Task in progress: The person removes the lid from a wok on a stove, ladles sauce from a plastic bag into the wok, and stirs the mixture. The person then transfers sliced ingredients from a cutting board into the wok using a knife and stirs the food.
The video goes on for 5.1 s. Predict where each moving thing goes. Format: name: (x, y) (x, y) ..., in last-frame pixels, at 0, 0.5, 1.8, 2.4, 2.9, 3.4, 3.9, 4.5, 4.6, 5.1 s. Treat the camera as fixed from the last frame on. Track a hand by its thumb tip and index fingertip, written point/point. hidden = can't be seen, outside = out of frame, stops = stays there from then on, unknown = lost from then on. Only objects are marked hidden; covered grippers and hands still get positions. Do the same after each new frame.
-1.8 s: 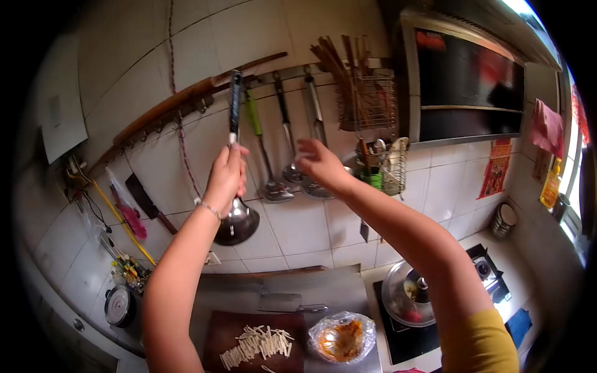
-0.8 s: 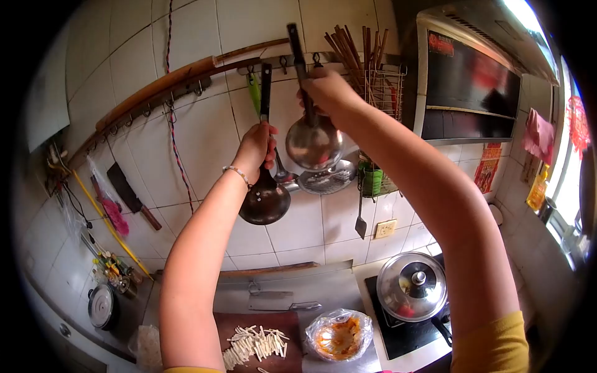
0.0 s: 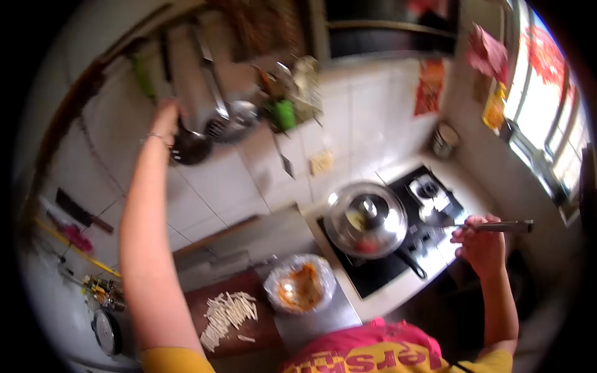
shiny steel ladle: (465, 225) (489, 266) (524, 250) (515, 223) (440, 214) (393, 226) (385, 213) (399, 223) (395, 228) (399, 216)
round steel wok lid: (366, 219) (374, 207) (468, 225) (457, 221) (462, 216) stops
left hand: (164, 98)/(167, 98) (366, 201)/(364, 187) (479, 218)/(479, 213) (477, 211)/(478, 202) (342, 334)/(336, 327) (293, 349)/(288, 342) (289, 335)/(284, 328) (269, 309)/(269, 306) (264, 305)/(267, 302) (278, 308)/(285, 301)
right hand: (487, 209)/(469, 215) (486, 273)/(486, 274) (523, 267)/(524, 269) (522, 238)/(521, 236) (457, 222)/(456, 227) (412, 232)/(415, 236) (405, 229)/(407, 226) (407, 235)/(409, 238) (404, 238)/(404, 241) (415, 234)/(418, 229)

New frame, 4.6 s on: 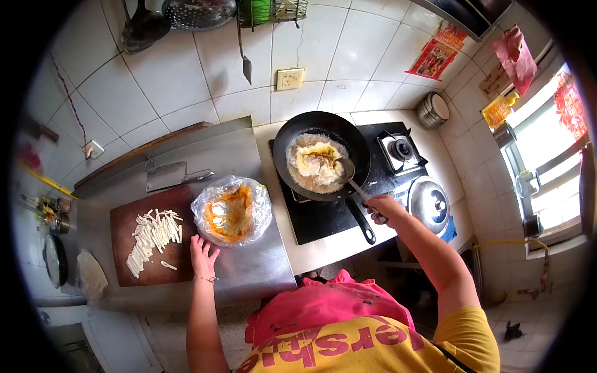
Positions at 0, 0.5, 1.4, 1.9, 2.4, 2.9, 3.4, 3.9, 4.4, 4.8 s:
shiny steel ladle: (358, 188) (366, 176) (339, 186) (280, 221) (266, 206) (272, 206) (265, 231) (254, 207) (270, 214) (253, 214)
left hand: (192, 237)/(198, 233) (205, 243)/(215, 236) (221, 245)/(228, 237) (224, 252)/(227, 246) (220, 240)/(220, 241) (232, 242)/(232, 239) (230, 242)/(230, 241) (218, 238)/(219, 236) (201, 209)/(198, 209) (209, 195)/(208, 196)
right hand: (365, 202)/(365, 206) (379, 203)/(383, 199) (363, 203)/(357, 207) (303, 230)/(300, 236) (295, 225)/(296, 216) (301, 229)/(304, 221) (282, 235)/(282, 239) (275, 224)/(277, 229) (290, 231)/(293, 232) (268, 221)/(270, 225)

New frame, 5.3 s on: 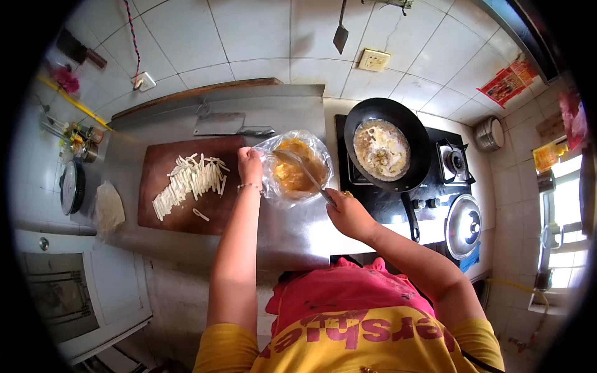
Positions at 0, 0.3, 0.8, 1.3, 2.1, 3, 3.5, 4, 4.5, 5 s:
shiny steel ladle: (312, 178) (314, 185) (316, 184) (308, 172) (333, 170) (309, 173) (325, 173) (335, 173) (327, 172) (315, 188)
left hand: (253, 150)/(253, 151) (251, 153)/(253, 153) (250, 158)/(252, 158) (250, 155)/(252, 154) (247, 163)/(248, 162) (247, 164)/(247, 163) (247, 168)/(247, 166) (263, 195)/(267, 189) (258, 183)/(253, 187) (297, 204)/(294, 202)
right hand: (332, 206)/(328, 190) (341, 209)/(337, 202) (327, 192)/(325, 196) (329, 200)/(327, 181) (348, 204)/(346, 185) (327, 197)/(325, 183) (338, 201)/(336, 188) (353, 203)/(352, 185) (346, 199)/(342, 184) (338, 211)/(332, 202)

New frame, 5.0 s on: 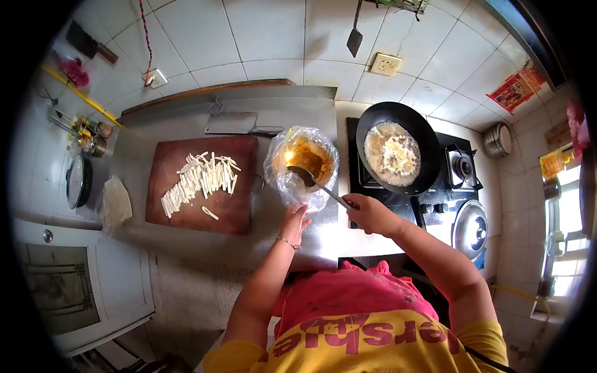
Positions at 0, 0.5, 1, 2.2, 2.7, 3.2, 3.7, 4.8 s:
shiny steel ladle: (326, 190) (340, 157) (346, 160) (327, 167) (340, 168) (340, 197) (343, 202) (347, 229)
bowl lined with a clear plastic bag of orange sauce: (302, 166) (307, 160) (311, 158) (297, 174) (298, 178) (302, 189) stops
left hand: (307, 205)/(304, 203) (290, 188)/(282, 176) (297, 175)/(294, 172) (278, 179)/(269, 172) (279, 187)/(275, 177) (271, 167)/(261, 157) (304, 137)/(305, 140) (291, 227)/(291, 225)
right hand: (349, 213)/(343, 204) (357, 186)/(355, 169) (360, 186)/(358, 170) (355, 194)/(346, 175) (371, 196)/(361, 177) (379, 229)/(368, 212) (382, 241)/(374, 221) (390, 266)/(377, 246)

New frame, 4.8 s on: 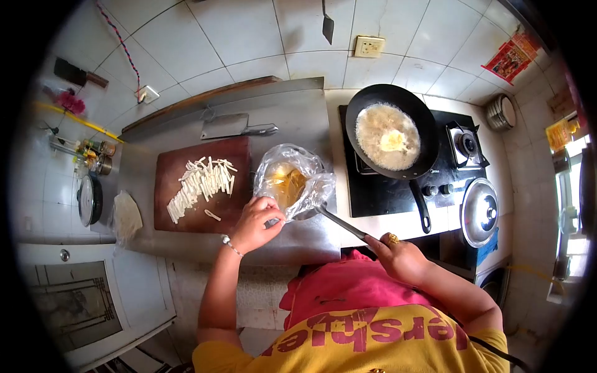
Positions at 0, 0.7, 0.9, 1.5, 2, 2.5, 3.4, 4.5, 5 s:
shiny steel ladle: (338, 220) (343, 173) (342, 167) (331, 154) (338, 169) (352, 191) (355, 208) (391, 180) (414, 168)
bowl lined with a clear plastic bag of orange sauce: (291, 183) (295, 179) (296, 176) (293, 176) (296, 183) (302, 191) (298, 187) (359, 101) (387, 96)
left hand: (281, 222)/(280, 220) (278, 150)/(269, 138) (271, 182)/(252, 168) (253, 178)/(257, 175) (259, 190)/(272, 188) (287, 224)/(284, 217) (285, 210)/(289, 199) (358, 78)/(338, 73) (405, 79)/(388, 58)
right hand: (385, 256)/(370, 235) (374, 211)/(369, 190) (370, 199)/(366, 180) (355, 172)/(351, 158) (362, 188)/(357, 178) (376, 216)/(372, 206) (378, 227)/(370, 223) (400, 204)/(397, 203) (419, 183)/(417, 187)

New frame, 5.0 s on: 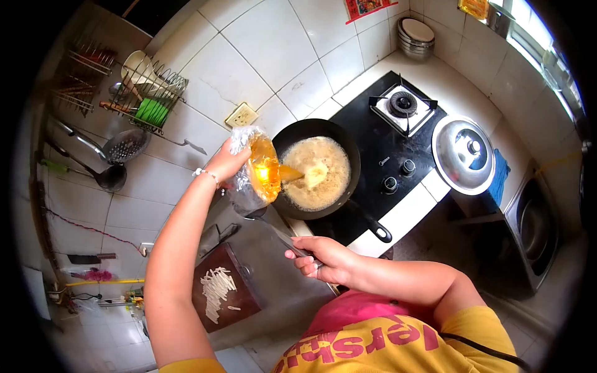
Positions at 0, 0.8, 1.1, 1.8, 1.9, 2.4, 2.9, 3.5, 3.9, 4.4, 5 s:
shiny steel ladle: (280, 234) (287, 228) (300, 221) (341, 170) (346, 166) (344, 177) (302, 188) (293, 168) (342, 168) (312, 230) (295, 223)
bowl lined with a clear plastic bag of orange sauce: (254, 171) (237, 168) (223, 213) (234, 244) (235, 246) (247, 250) (262, 226) (288, 204) (273, 202) (258, 188) (260, 172)
left hand: (248, 150)/(235, 137) (202, 168)/(210, 166) (204, 236)/(216, 224) (220, 270)/(219, 260) (221, 273)/(220, 262) (232, 272)/(233, 263) (247, 237)/(252, 231) (264, 220)/(276, 212) (249, 215)/(249, 210) (247, 193)/(229, 184) (262, 185)/(234, 159)
right hand: (295, 240)/(294, 245) (314, 239)/(307, 238) (343, 235)/(334, 231) (362, 192)/(361, 176) (364, 185)/(363, 171) (362, 191)/(361, 187) (337, 190)/(332, 191) (339, 193)/(335, 173) (375, 199)/(371, 182) (332, 239)/(328, 238) (308, 226)/(309, 233)

